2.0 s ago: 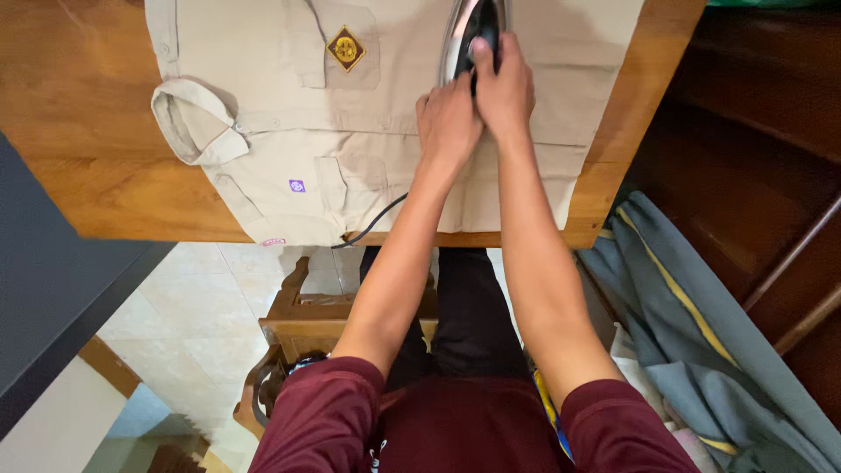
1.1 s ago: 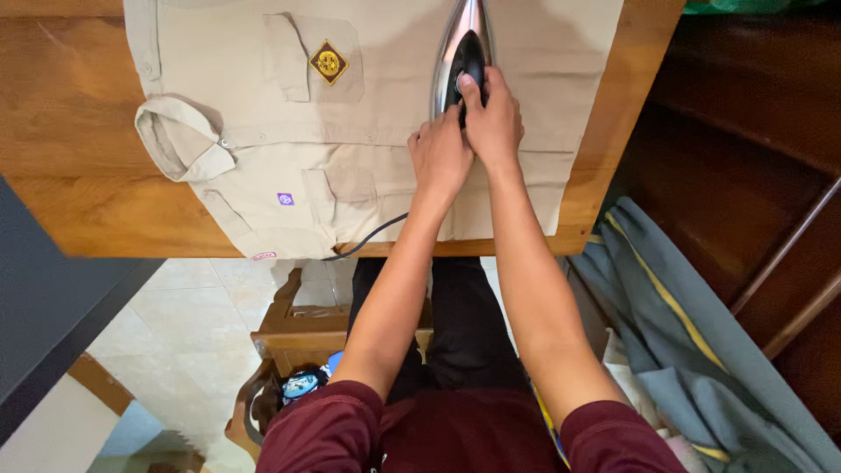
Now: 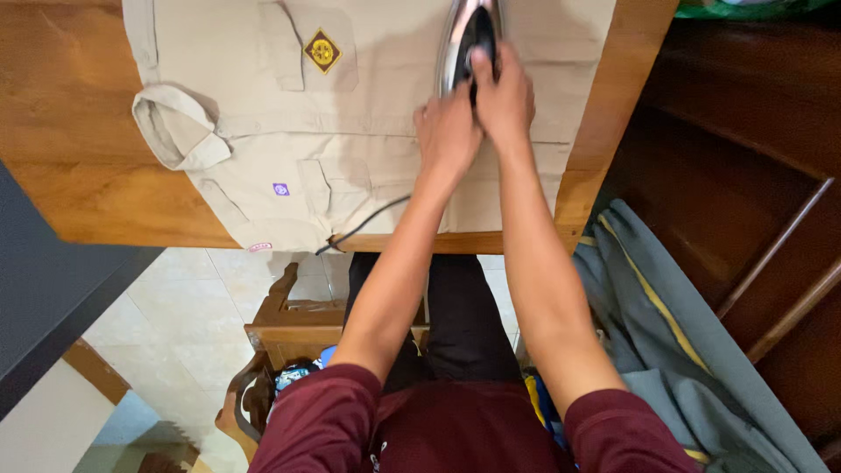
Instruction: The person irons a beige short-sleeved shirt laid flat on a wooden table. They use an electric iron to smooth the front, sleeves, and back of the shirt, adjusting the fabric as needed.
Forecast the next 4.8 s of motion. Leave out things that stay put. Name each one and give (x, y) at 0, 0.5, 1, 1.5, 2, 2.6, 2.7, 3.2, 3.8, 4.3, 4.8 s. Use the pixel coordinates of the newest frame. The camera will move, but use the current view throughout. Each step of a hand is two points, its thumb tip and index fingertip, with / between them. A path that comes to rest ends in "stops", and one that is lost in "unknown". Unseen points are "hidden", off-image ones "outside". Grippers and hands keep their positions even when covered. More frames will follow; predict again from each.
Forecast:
silver and black electric iron: (474, 42) (487, 28) (470, 40) (470, 60) (484, 42) (512, 45) (514, 41) (523, 38) (532, 49) (540, 48) (537, 65)
left hand: (474, 116)/(468, 90) (481, 91)/(475, 78) (463, 108)/(460, 85) (463, 122)/(458, 104) (474, 105)/(468, 92) (504, 112)/(498, 95) (508, 106)/(499, 86) (517, 103)/(508, 84) (525, 115)/(514, 93) (529, 111)/(524, 97) (534, 129)/(524, 112)
right hand: (477, 49)/(489, 46) (489, 33)/(501, 42) (469, 58)/(482, 48) (470, 79)/(483, 69) (483, 57)/(504, 44) (509, 65)/(522, 55) (514, 60)/(528, 48) (521, 56)/(536, 42) (529, 66)/(549, 50) (535, 67)/(553, 50) (538, 86)/(556, 68)

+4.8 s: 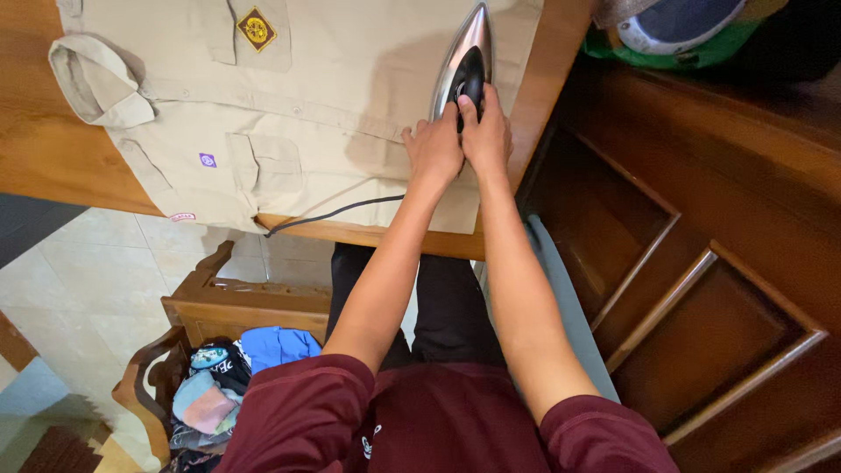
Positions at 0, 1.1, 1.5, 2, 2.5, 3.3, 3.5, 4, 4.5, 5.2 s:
silver and black electric iron: (465, 75) (492, 43) (497, 32) (499, 40) (500, 50) (494, 64) (509, 38) (474, 52) (469, 42) (452, 45)
left hand: (459, 133)/(452, 117) (476, 104)/(474, 85) (480, 96)/(479, 77) (482, 103)/(480, 87) (480, 104)/(478, 90) (478, 122)/(476, 104) (490, 98)/(489, 73) (462, 110)/(459, 92) (461, 99)/(458, 87) (451, 104)/(443, 91)
right hand: (464, 94)/(484, 81) (488, 62)/(504, 51) (493, 48)/(510, 38) (496, 57)/(512, 49) (494, 65)/(513, 59) (494, 77)/(515, 70) (510, 53)/(527, 44) (472, 66)/(492, 55) (469, 59)/(489, 46) (449, 61)/(471, 45)

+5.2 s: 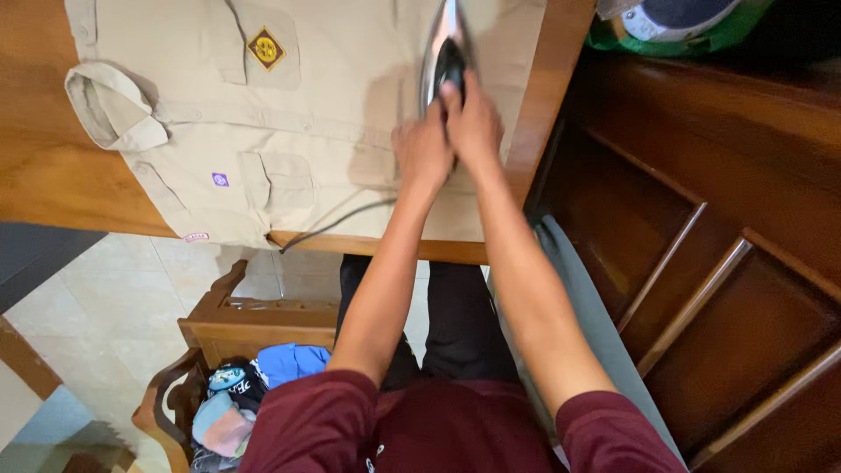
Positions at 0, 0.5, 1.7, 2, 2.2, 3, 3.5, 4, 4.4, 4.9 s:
silver and black electric iron: (449, 68) (450, 38) (441, 60) (409, 55) (397, 69) (403, 30) (376, 55) (407, 79) (447, 27) (451, 60)
left hand: (451, 125)/(443, 113) (448, 99)/(444, 87) (374, 84)/(354, 45) (359, 83)/(332, 33) (349, 83)/(317, 35) (361, 114)/(320, 29) (358, 114)/(306, 31) (325, 92)/(310, 29) (332, 86)/(313, 33) (364, 84)/(356, 27)
right hand: (448, 84)/(468, 67) (451, 53)/(468, 42) (442, 69)/(461, 69) (400, 65)/(427, 55) (386, 79)/(414, 70) (400, 28)/(428, 29) (368, 59)/(397, 48) (403, 84)/(429, 63) (442, 24)/(475, 19) (445, 59)/(476, 48)

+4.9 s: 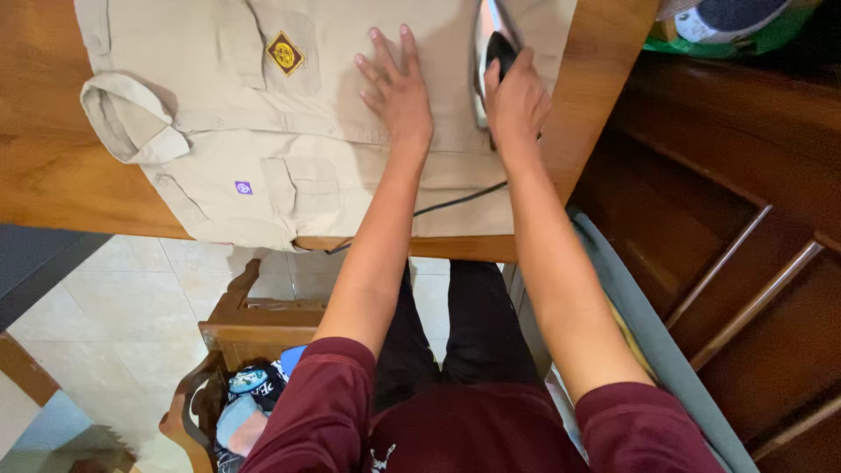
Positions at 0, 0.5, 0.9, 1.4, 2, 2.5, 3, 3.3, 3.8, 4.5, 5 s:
silver and black electric iron: (498, 63) (558, 89) (592, 107) (607, 95) (613, 69) (630, 42) (641, 47) (626, 76) (617, 58) (531, 75) (520, 59)
black power cord: (444, 205) (444, 205) (458, 220) (469, 196) stops
left hand: (405, 84)/(404, 26) (482, 100)/(474, 100) (534, 149)/(527, 156) (462, 106)/(450, 66) (460, 119)/(455, 51) (460, 119)/(455, 51) (461, 120)/(454, 51) (461, 119)/(454, 50) (444, 106)/(439, 50) (426, 122)/(386, 71) (433, 126)/(390, 75)
right hand: (493, 62)/(525, 52) (546, 32)/(525, 59) (541, 43)/(521, 64) (523, 57)/(523, 83) (548, 58)/(551, 79) (559, 44)/(563, 66) (564, 37)/(567, 65) (555, 66)/(556, 87) (516, 48)/(525, 59) (478, 98)/(500, 74) (486, 39)/(518, 38)

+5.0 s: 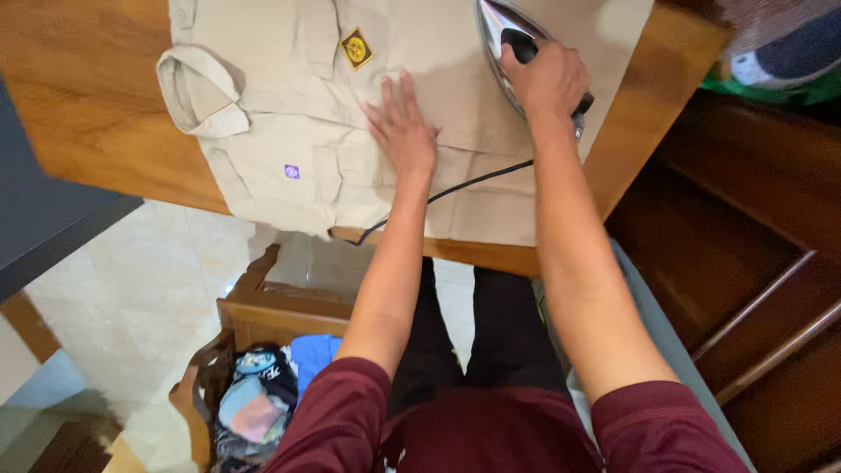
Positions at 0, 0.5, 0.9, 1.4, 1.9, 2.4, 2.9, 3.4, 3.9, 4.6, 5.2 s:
silver and black electric iron: (530, 58) (495, 92) (466, 113) (450, 151) (454, 128) (431, 229) stops
black power cord: (449, 191) (430, 201) (373, 189) (354, 137) (379, 139) (357, 172) (362, 162) (344, 171) (340, 165) (357, 137) (412, 121)
left hand: (436, 126)/(399, 69) (437, 209)/(427, 205) (397, 196)/(384, 182) (429, 127)/(423, 114) (442, 132)/(436, 126) (352, 146)/(337, 135) (286, 162)/(292, 168) (231, 167)/(225, 157) (200, 161)/(197, 151) (291, 104)/(260, 81) (441, 127)/(406, 129)
right hand: (499, 47)/(530, 51) (482, 71)/(514, 60) (495, 73)/(528, 55) (481, 119)/(511, 105) (495, 85)/(528, 73) (430, 123)/(449, 88) (353, 189)/(343, 166) (337, 192)/(310, 182) (319, 187)/(286, 180) (355, 159)/(328, 148) (481, 137)/(481, 119)

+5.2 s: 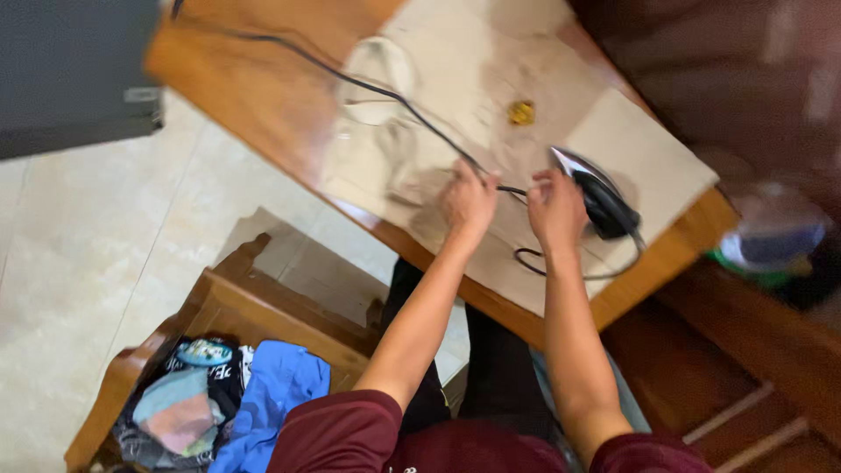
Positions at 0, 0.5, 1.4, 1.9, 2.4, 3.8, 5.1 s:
silver and black electric iron: (598, 194) (656, 159) (750, 173) (726, 205) (739, 204) (717, 180) (506, 16)
black power cord: (467, 158) (412, 187) (412, 187) (412, 187) (412, 187) (412, 187) (382, 63)
left hand: (496, 171)/(463, 161) (525, 179)/(535, 141) (509, 175)/(532, 138) (557, 204)/(583, 148) (559, 205)/(583, 149) (517, 202)/(532, 157) (396, 89)/(391, 57)
right hand: (537, 187)/(541, 175) (604, 159)/(618, 166) (646, 167)/(659, 183) (644, 196)/(640, 213) (656, 189)/(652, 208) (618, 166)/(632, 172) (515, 71)/(503, 81)

